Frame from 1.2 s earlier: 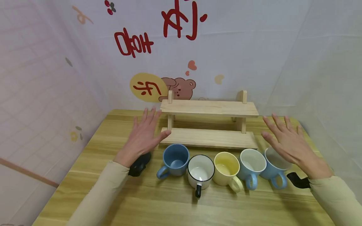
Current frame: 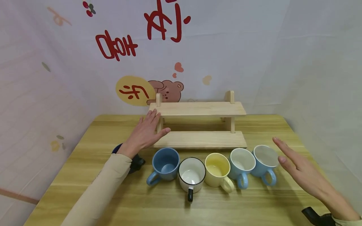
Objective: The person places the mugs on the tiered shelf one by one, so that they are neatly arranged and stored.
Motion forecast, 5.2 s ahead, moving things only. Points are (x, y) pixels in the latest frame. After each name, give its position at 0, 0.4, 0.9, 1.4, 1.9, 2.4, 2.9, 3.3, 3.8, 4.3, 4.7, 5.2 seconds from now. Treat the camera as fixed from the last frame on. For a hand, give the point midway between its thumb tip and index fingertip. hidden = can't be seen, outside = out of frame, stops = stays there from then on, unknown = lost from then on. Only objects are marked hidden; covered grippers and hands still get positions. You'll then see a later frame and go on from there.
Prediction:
light blue mug with white interior: (264, 161) (264, 161) (264, 161) (265, 162) (264, 158) (269, 138) (261, 117) (247, 104) (232, 101) (226, 100) stops
right hand: (280, 149) (286, 161) (277, 176) (271, 178) (276, 173) (283, 155) (273, 133) (256, 118) (237, 110) (228, 107) stops

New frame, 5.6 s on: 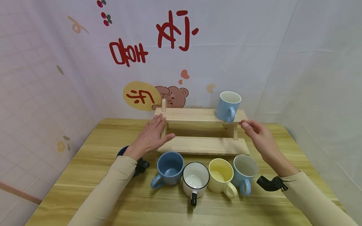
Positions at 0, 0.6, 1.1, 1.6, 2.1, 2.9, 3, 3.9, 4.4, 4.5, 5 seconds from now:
light blue mug with white interior: (244, 171) (244, 171) (244, 171) (244, 171) (244, 171) (244, 170) (245, 169) (251, 156) (250, 140) (248, 137) (236, 124)
right hand: (243, 123) (260, 152) (265, 171) (259, 184) (252, 187) (248, 189) (250, 188) (266, 173) (266, 160) (266, 158) (251, 143)

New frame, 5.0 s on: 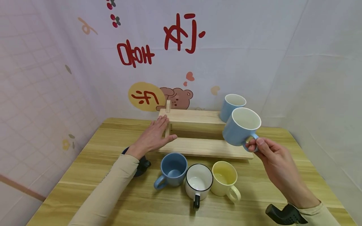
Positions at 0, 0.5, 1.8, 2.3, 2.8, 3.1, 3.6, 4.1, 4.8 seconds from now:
light blue mug with white interior: (242, 126) (229, 114) (209, 105) stops
right hand: (257, 146) (238, 129) (211, 113) (208, 112) (207, 113) (209, 116) (226, 129) (243, 131) (250, 126)

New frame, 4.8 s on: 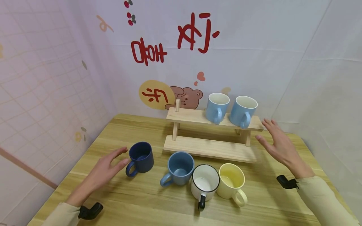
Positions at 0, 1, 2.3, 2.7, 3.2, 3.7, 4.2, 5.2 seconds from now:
dark navy mug: (142, 157) (142, 157) (143, 146) (150, 133) (162, 121) (174, 109) (185, 103) (194, 105)
left hand: (125, 155) (131, 168) (130, 159) (137, 148) (151, 134) (166, 119) (181, 111) (194, 110)
right hand: (261, 129) (251, 132) (251, 132) unknown

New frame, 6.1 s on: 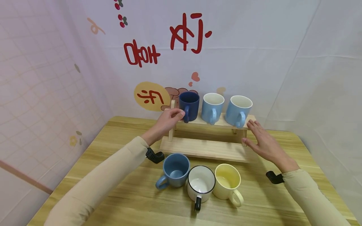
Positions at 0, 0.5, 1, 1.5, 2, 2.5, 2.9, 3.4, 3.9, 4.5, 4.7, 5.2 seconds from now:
steel blue mug: (176, 169) (176, 169) (176, 169) (176, 169) (176, 169) (176, 169) (176, 170) (176, 168) (173, 160) (177, 150) (177, 146) (176, 138)
left hand: (184, 113) (173, 128) (161, 145) (155, 161) (157, 178) (161, 184) (164, 185) (162, 183) (161, 175) (168, 163) (168, 159) (171, 151)

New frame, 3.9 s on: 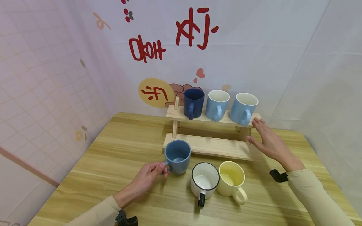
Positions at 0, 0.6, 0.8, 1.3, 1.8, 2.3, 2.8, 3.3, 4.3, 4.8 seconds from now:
steel blue mug: (178, 156) (182, 147) (181, 143) (180, 135) (182, 134) stops
left hand: (166, 171) (172, 160) (173, 156) (176, 148) (180, 146) (185, 147) (184, 147) (171, 144) (169, 147) (169, 147)

